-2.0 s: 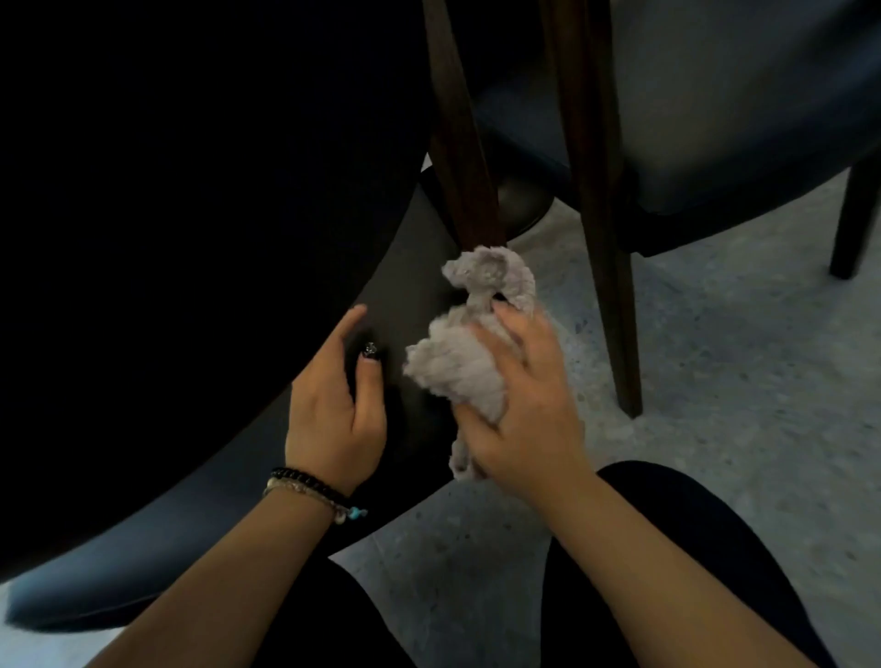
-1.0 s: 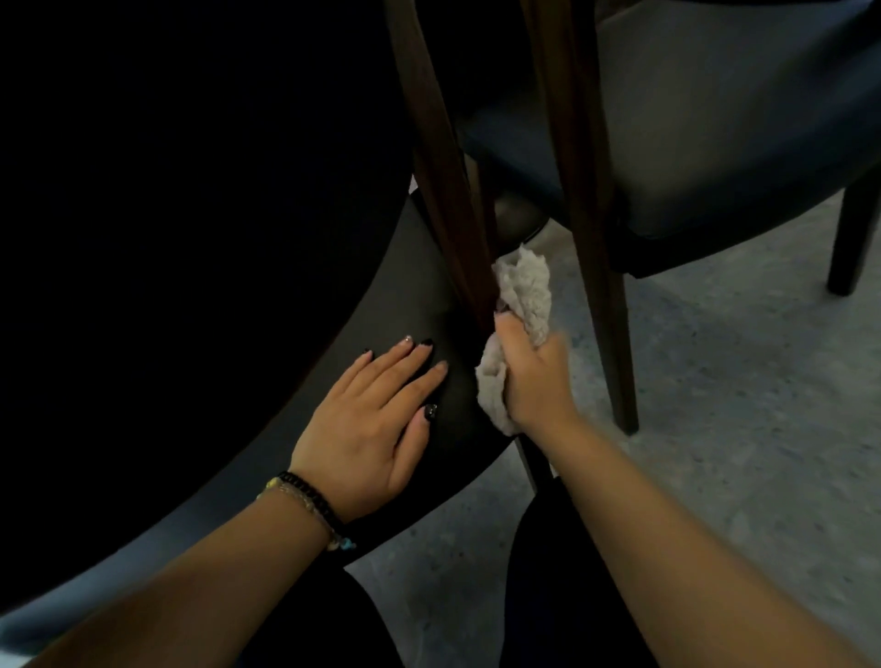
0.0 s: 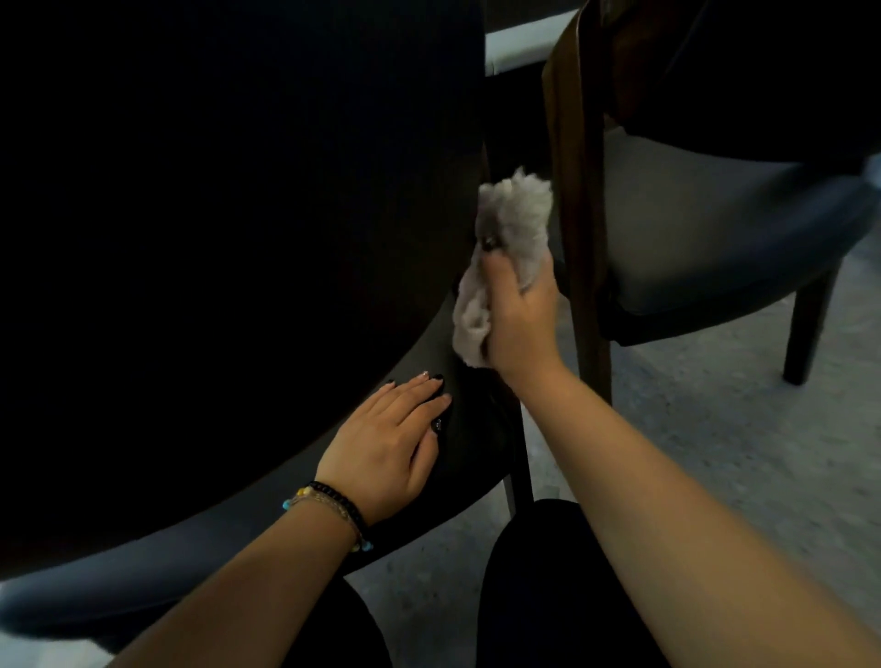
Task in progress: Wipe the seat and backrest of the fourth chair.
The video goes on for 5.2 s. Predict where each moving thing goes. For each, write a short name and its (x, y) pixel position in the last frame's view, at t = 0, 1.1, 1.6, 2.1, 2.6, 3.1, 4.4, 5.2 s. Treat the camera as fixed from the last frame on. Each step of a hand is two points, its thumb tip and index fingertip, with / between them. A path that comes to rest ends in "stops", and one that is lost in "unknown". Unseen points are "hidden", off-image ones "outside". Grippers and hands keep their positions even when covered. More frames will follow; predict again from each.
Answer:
grey textured cloth: (502, 248) outside outside outside (361, 4) (375, 72) (439, 189) (398, 236)
right hand: (484, 253)/(490, 237) outside outside outside (360, 9)/(378, 10) (381, 73)/(380, 80) (420, 177)/(438, 203) (384, 214)/(392, 228)

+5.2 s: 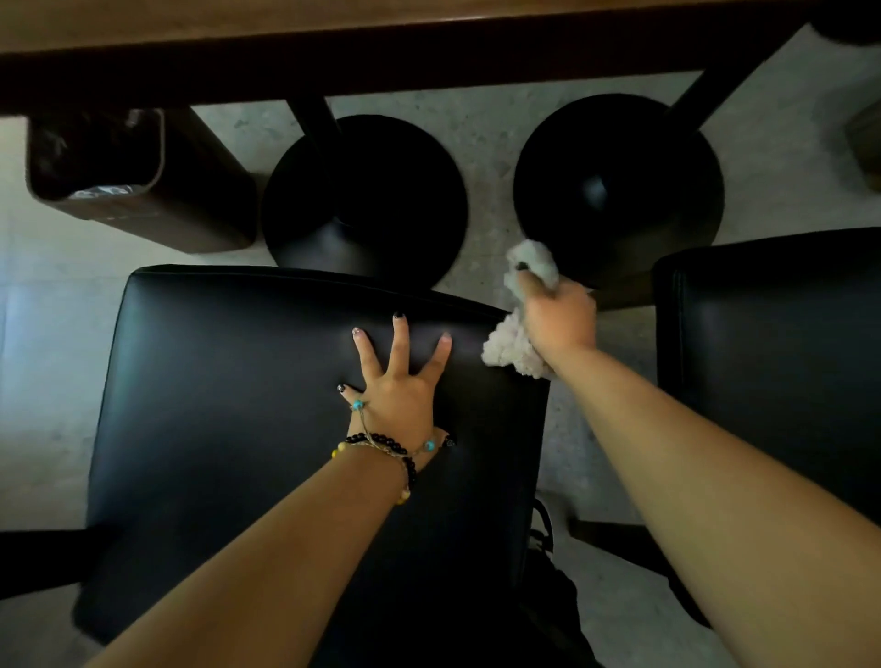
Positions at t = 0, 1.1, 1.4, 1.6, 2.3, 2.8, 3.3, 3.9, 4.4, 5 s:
grey textured cloth: (519, 324) (456, 328) (449, 351) (450, 347) outside outside hidden hidden hidden outside
left hand: (451, 431)/(446, 332) (381, 474)/(325, 356) (383, 471)/(304, 355) (383, 472)/(303, 357) outside/(231, 557) outside unknown
right hand: (519, 269)/(518, 296) (440, 385)/(434, 304) (487, 397)/(435, 342) (448, 417)/(421, 343) outside outside unknown

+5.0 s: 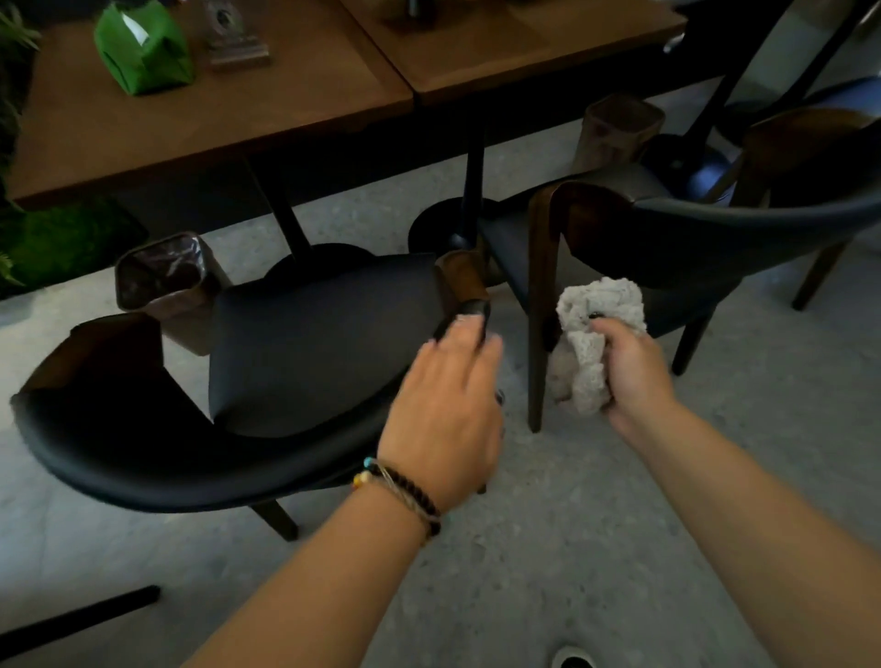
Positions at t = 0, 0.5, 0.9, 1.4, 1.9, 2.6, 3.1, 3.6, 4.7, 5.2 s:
grey textured cloth: (589, 335) (559, 364) (484, 327) (483, 328) (483, 352) (482, 328) (483, 282) (492, 288) (489, 353) (474, 355)
left hand: (493, 399)/(493, 339) (500, 408)/(464, 376) (455, 391)/(434, 364) (493, 416)/(446, 377) (476, 403)/(441, 367) (460, 399)/(428, 361) (457, 400)/(449, 369) (464, 390)/(456, 360) (415, 421)/(412, 408) (383, 442)/(394, 401)
right hand: (587, 323)/(578, 309) (558, 339)/(540, 345) (485, 302)/(479, 295) (483, 311)/(470, 315) (488, 332)/(478, 324) (468, 350)/(467, 325) (476, 248)/(471, 262) (475, 244)/(471, 268) (478, 363)/(488, 330) (486, 339)/(479, 325)

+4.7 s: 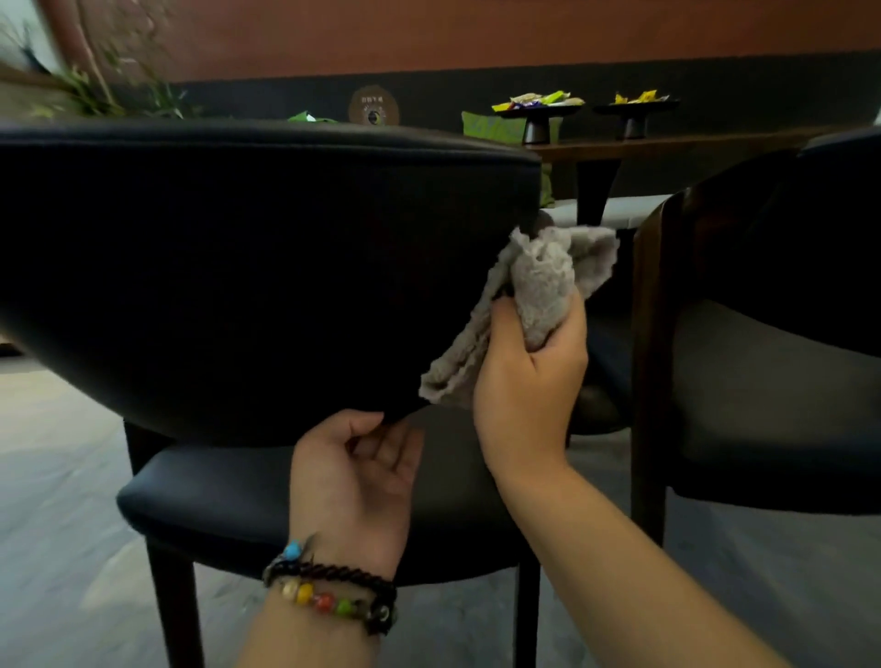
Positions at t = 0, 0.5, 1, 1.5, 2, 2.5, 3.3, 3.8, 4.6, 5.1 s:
grey textured cloth: (530, 292) (510, 325) (513, 435) (442, 464) (447, 462) (574, 514) (562, 549) (568, 524) outside (452, 133)
black padded wooden chair: (317, 399) (317, 399) (317, 399) (317, 399) (317, 399) (317, 399) (354, 397) (372, 390) (367, 408) (367, 408)
left hand: (385, 418)/(387, 393) (300, 383)/(371, 392) (306, 383)/(367, 394) (403, 490)/(364, 424) (398, 578)/(379, 491) (383, 499)/(289, 477) (403, 479)/(411, 504) (429, 458)/(431, 494) outside (418, 56)/(344, 88)
right hand: (505, 293)/(534, 256) (530, 287)/(524, 273) (492, 435)/(511, 377) (461, 490)/(447, 450) (460, 480)/(447, 459) (559, 493)/(597, 451) (542, 512)/(554, 522) (552, 489)/(566, 496) outside (437, 165)/(454, 152)

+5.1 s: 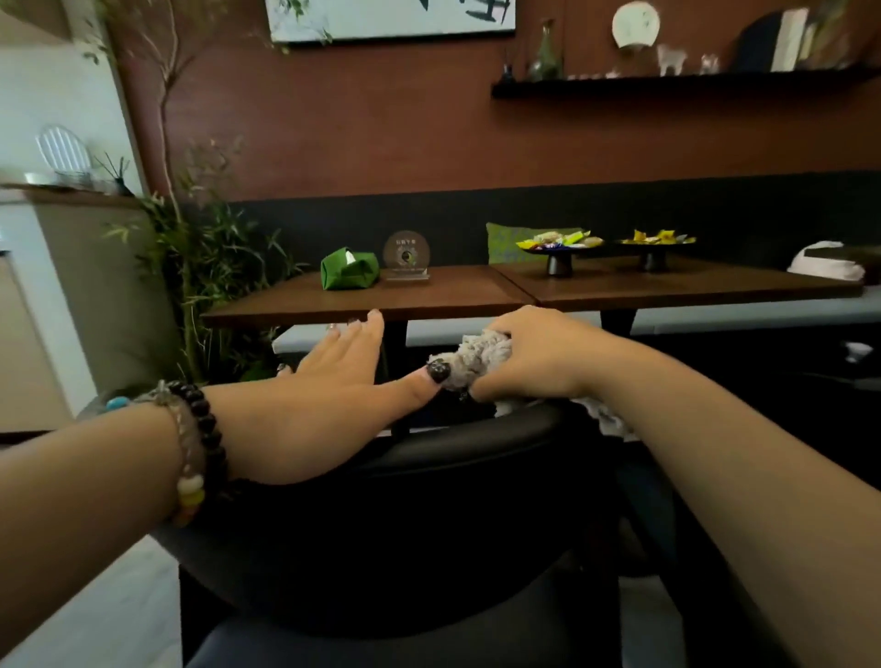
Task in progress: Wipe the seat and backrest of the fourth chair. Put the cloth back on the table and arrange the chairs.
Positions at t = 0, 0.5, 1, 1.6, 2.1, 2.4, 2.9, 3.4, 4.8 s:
grey textured cloth: (482, 361) (497, 382) (446, 137) outside outside outside outside outside outside
left hand: (452, 362)/(383, 318) (442, 388)/(391, 344) (394, 172)/(370, 154) outside outside outside outside outside outside
right hand: (467, 395)/(483, 375) (483, 369)/(501, 369) (493, 86)/(492, 91) outside outside outside outside outside outside

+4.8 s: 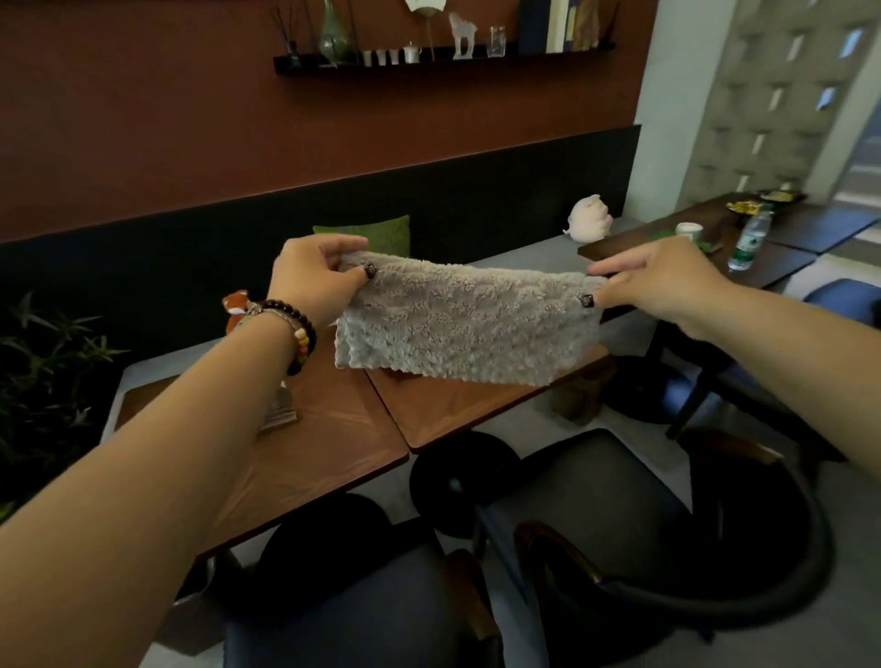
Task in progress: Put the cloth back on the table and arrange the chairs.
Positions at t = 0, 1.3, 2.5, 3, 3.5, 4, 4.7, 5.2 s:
grey textured cloth: (471, 320) (791, 324) outside outside outside outside outside (868, 219)
left hand: (365, 266)/(365, 240) (687, 293)/(696, 295) outside outside outside outside outside (857, 218)/(837, 213)
right hand: (587, 302)/(585, 272) (875, 299)/(880, 301) outside outside outside outside outside (866, 214)/(851, 206)

